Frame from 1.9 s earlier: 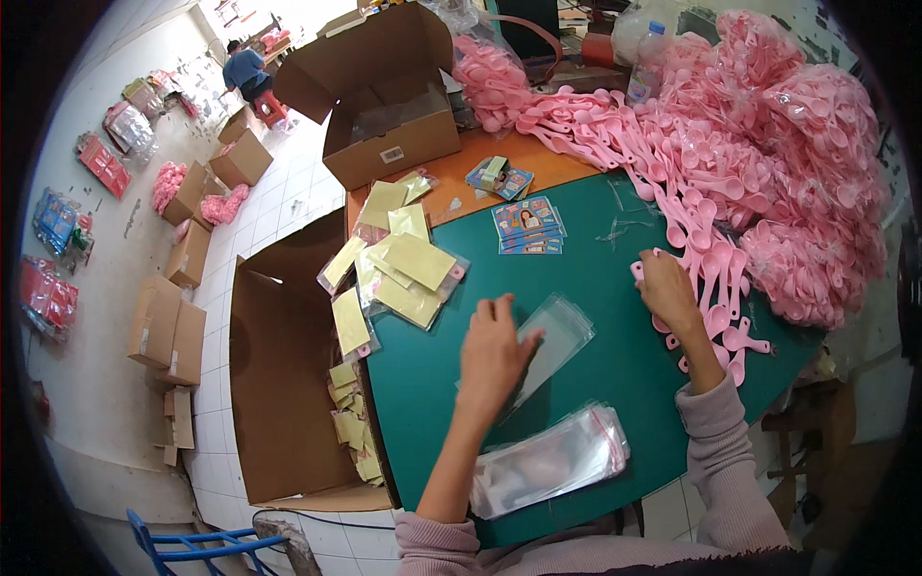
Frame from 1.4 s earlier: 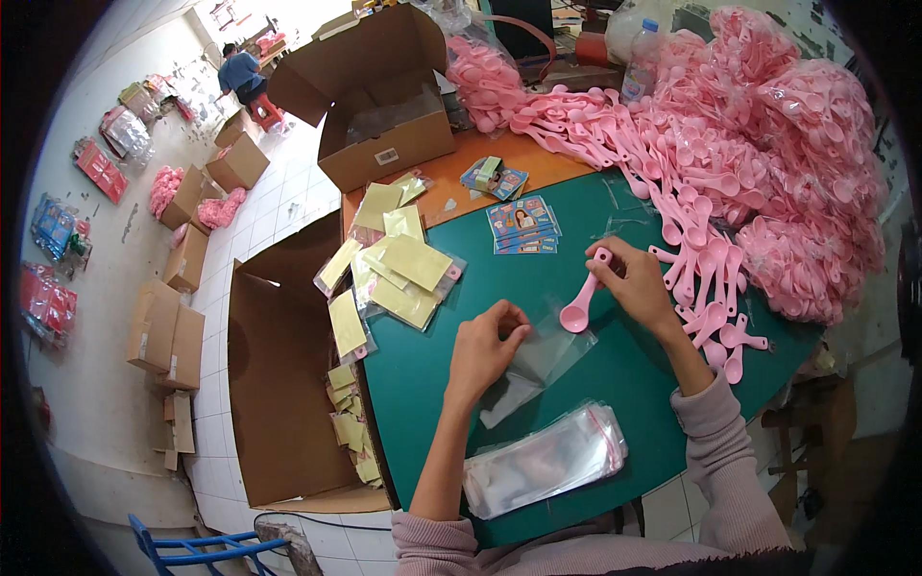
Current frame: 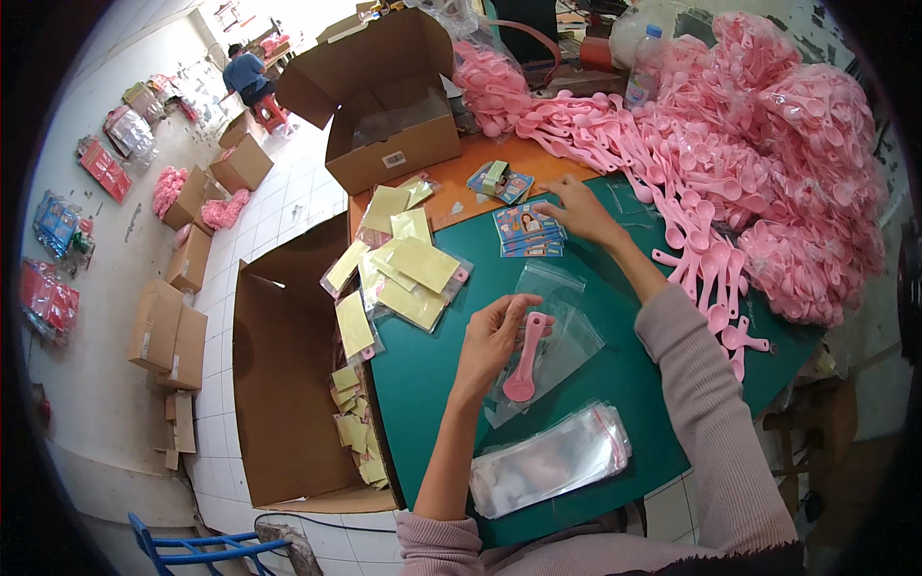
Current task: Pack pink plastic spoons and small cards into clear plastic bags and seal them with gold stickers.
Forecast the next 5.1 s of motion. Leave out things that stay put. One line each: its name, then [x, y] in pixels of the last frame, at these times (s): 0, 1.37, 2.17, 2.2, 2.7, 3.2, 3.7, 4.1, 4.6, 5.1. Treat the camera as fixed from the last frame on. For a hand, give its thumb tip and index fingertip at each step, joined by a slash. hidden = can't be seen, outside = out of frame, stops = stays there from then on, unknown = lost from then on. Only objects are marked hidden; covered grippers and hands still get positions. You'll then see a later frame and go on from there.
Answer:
pink plastic spoon: [526, 359] [518, 363] [545, 312] [546, 313] [536, 291] [533, 301] [530, 305] [527, 309] stops
clear plastic bag: [530, 343] [538, 339] [553, 294] [554, 293] [549, 269] [521, 288] [507, 303] stops
printed card with yellow back: [529, 220] [568, 296] [546, 284] [548, 285] [525, 270] [509, 268] [504, 285] stops
left hand: [521, 295]/[541, 302] [523, 306]/[535, 311] [501, 317]/[500, 296] [500, 316]/[498, 295] [489, 293]/[497, 287] [497, 294]/[503, 289] [494, 339]/[479, 301] [502, 333]/[483, 291] [502, 327]/[511, 335] [498, 328]/[505, 339]
right hand: [536, 214]/[538, 201] [579, 284]/[568, 269] [581, 286]/[595, 280] [581, 285]/[595, 280] [588, 274]/[570, 256] [555, 317]/[535, 288] [525, 366]/[523, 348] [522, 358]/[522, 349] [612, 238]/[611, 213] [560, 318]/[557, 318]

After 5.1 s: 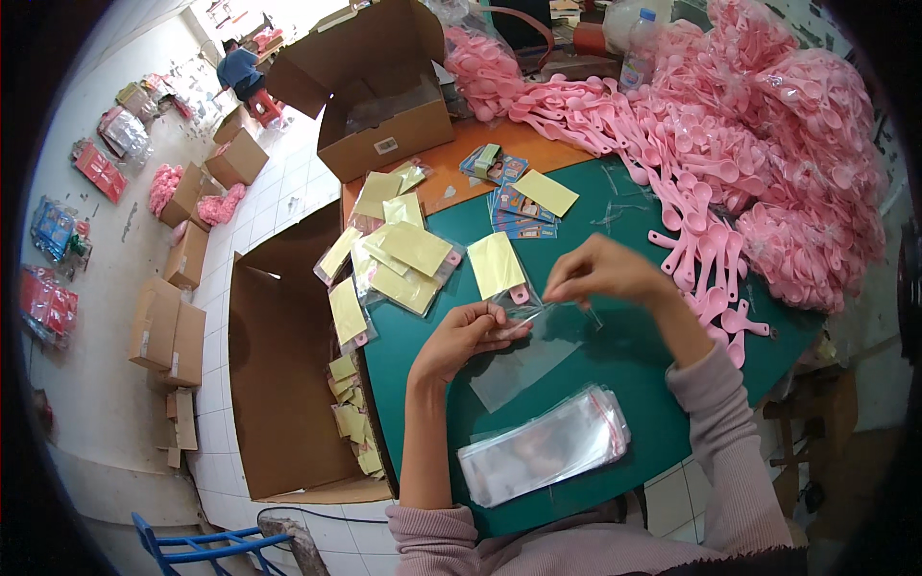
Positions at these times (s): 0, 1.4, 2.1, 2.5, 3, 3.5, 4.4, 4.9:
pink plastic spoon: [517, 292] [535, 298] [461, 282] [417, 273] stops
clear plastic bag: [500, 281] [515, 276] [384, 261] stops
printed card with yellow back: [496, 265] [512, 268] [383, 258] stops
pink plastic spoon: hidden hidden [672, 246] [664, 249] [607, 245] [575, 255] [574, 264] [572, 263]
clear plastic bag: [533, 356] [533, 356] [533, 356] [549, 341] [532, 340] [530, 349] [531, 342] [531, 340]
pink plastic spoon: hidden hidden hidden hidden [597, 266] [512, 258] stops
pink plastic spoon: hidden hidden hidden hidden [630, 258] [614, 276] stops
left hand: [495, 312]/[502, 324] [508, 308]/[500, 309] [416, 277]/[398, 257] [546, 331]/[542, 311] [527, 307]/[516, 296] [531, 305]/[526, 291] [530, 303]/[531, 301] [526, 296]/[530, 290]
right hand: [558, 301]/[555, 302] [547, 284]/[550, 284] [592, 244]/[587, 234] [658, 248]/[653, 238] [638, 214]/[637, 203] [618, 227]/[614, 221] stops

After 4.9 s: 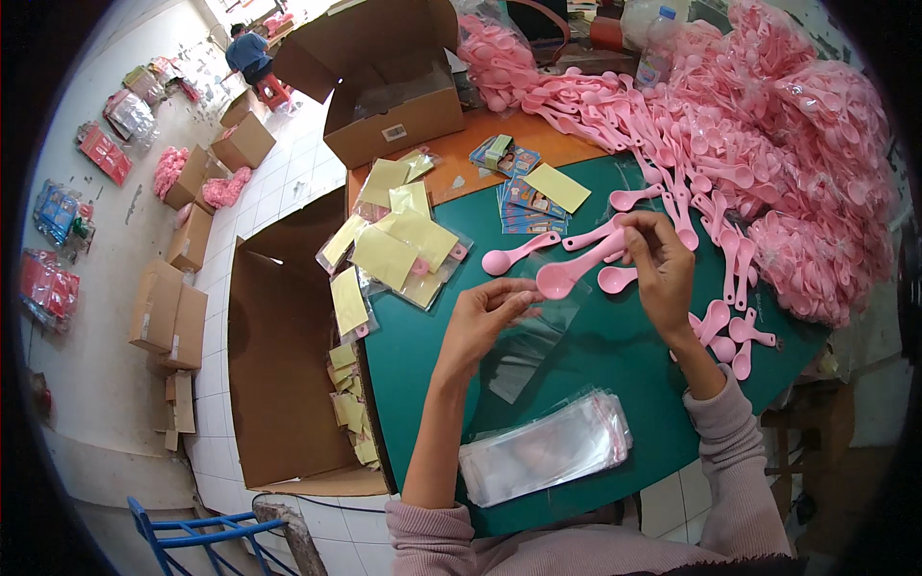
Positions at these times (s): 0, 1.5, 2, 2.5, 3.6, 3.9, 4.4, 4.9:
pink plastic spoon: [579, 262] [503, 339] [517, 352] [522, 360] [567, 312] [571, 337] [564, 328] [558, 319]
clear plastic bag: [533, 338] [519, 322] [539, 333] [543, 342] [577, 303] [555, 325] [541, 297] [540, 301]
printed card with yellow back: [558, 187] [563, 244] [577, 294] [561, 334] [564, 296] [550, 298] [537, 272] [540, 280]
left hand: [530, 293]/[534, 286] [508, 276]/[530, 287] [534, 298]/[546, 311] [549, 308]/[558, 289] [522, 318]/[520, 278] [524, 319]/[514, 301] [530, 342]/[521, 310] [525, 333]/[518, 305]
right hand: [627, 231]/[622, 225] [593, 226]/[579, 209] [591, 265]/[573, 244] [563, 318]/[567, 294] [590, 298]/[591, 284] [569, 342]/[555, 292] [557, 343]/[549, 320] [561, 368]/[560, 354]

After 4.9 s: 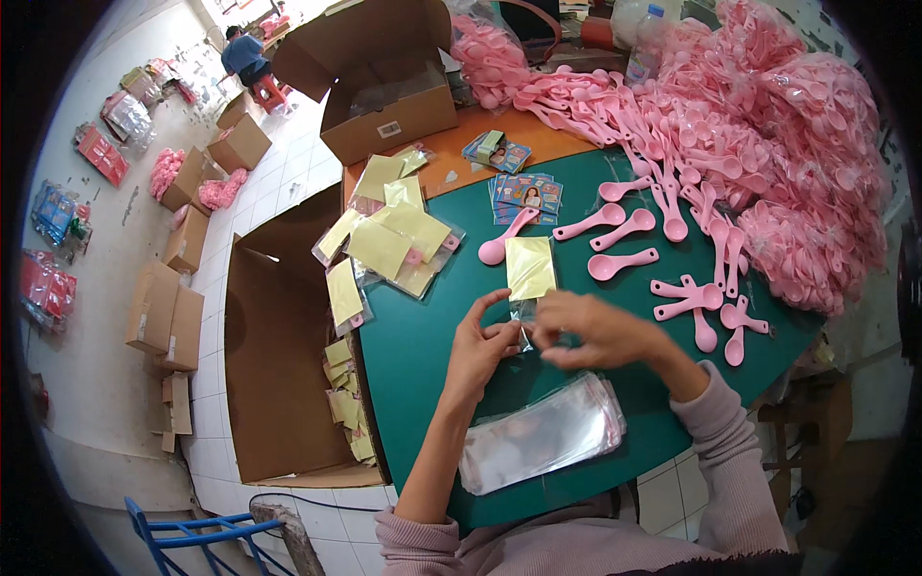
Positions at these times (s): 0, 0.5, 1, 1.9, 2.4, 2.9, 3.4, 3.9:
clear plastic bag: [383, 249] [383, 249] [383, 249] [383, 249] [383, 249] [383, 249] [371, 248] [358, 247]
printed card with yellow back: [377, 248] [377, 248] [377, 248] [377, 248] [377, 248] [377, 248] [366, 247] [354, 247]
pink plastic spoon: [548, 305] [541, 296] [547, 306] [534, 312] [508, 319] [487, 302] [465, 286] [444, 270]
clear plastic bag: [530, 288] [528, 285] [530, 287] [512, 284] [499, 284] [488, 280] [459, 261] [432, 244]
printed card with yellow back: [530, 268] [525, 262] [527, 273] [509, 275] [498, 274] [487, 270] [457, 252] [429, 237]
pink plastic spoon: [506, 238] [506, 238] [506, 238] [506, 238] [506, 238] [506, 238] [506, 238] [555, 235]
left hand: [516, 322]/[509, 295] [502, 317]/[512, 308] [508, 326]/[507, 323] [509, 325]/[495, 328] [491, 324]/[476, 288] [531, 341]/[516, 285] unknown
right hand: [552, 355]/[551, 341] [553, 318]/[552, 282] [559, 322]/[560, 310] [543, 307]/[542, 295] [545, 308]/[537, 292] [586, 327]/[575, 321] [588, 210]/[576, 189] [572, 245]/[564, 232]

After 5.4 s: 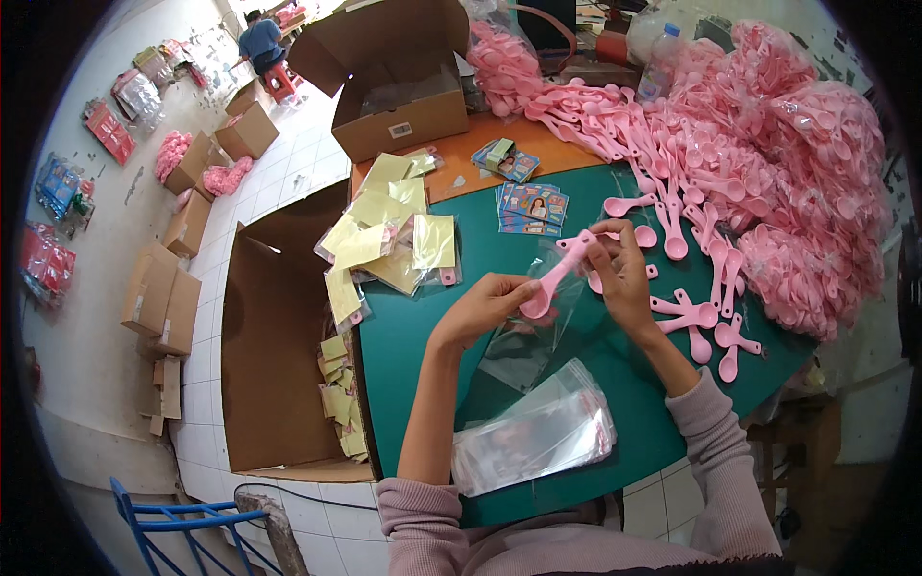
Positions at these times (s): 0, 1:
pink plastic spoon: [556, 275] [490, 323]
clear plastic bag: [530, 325] [501, 307]
printed card with yellow back: [537, 204] [556, 241]
left hand: [540, 283]/[547, 306] [502, 262]/[522, 274]
right hand: [592, 243]/[589, 235] [577, 222]/[571, 212]

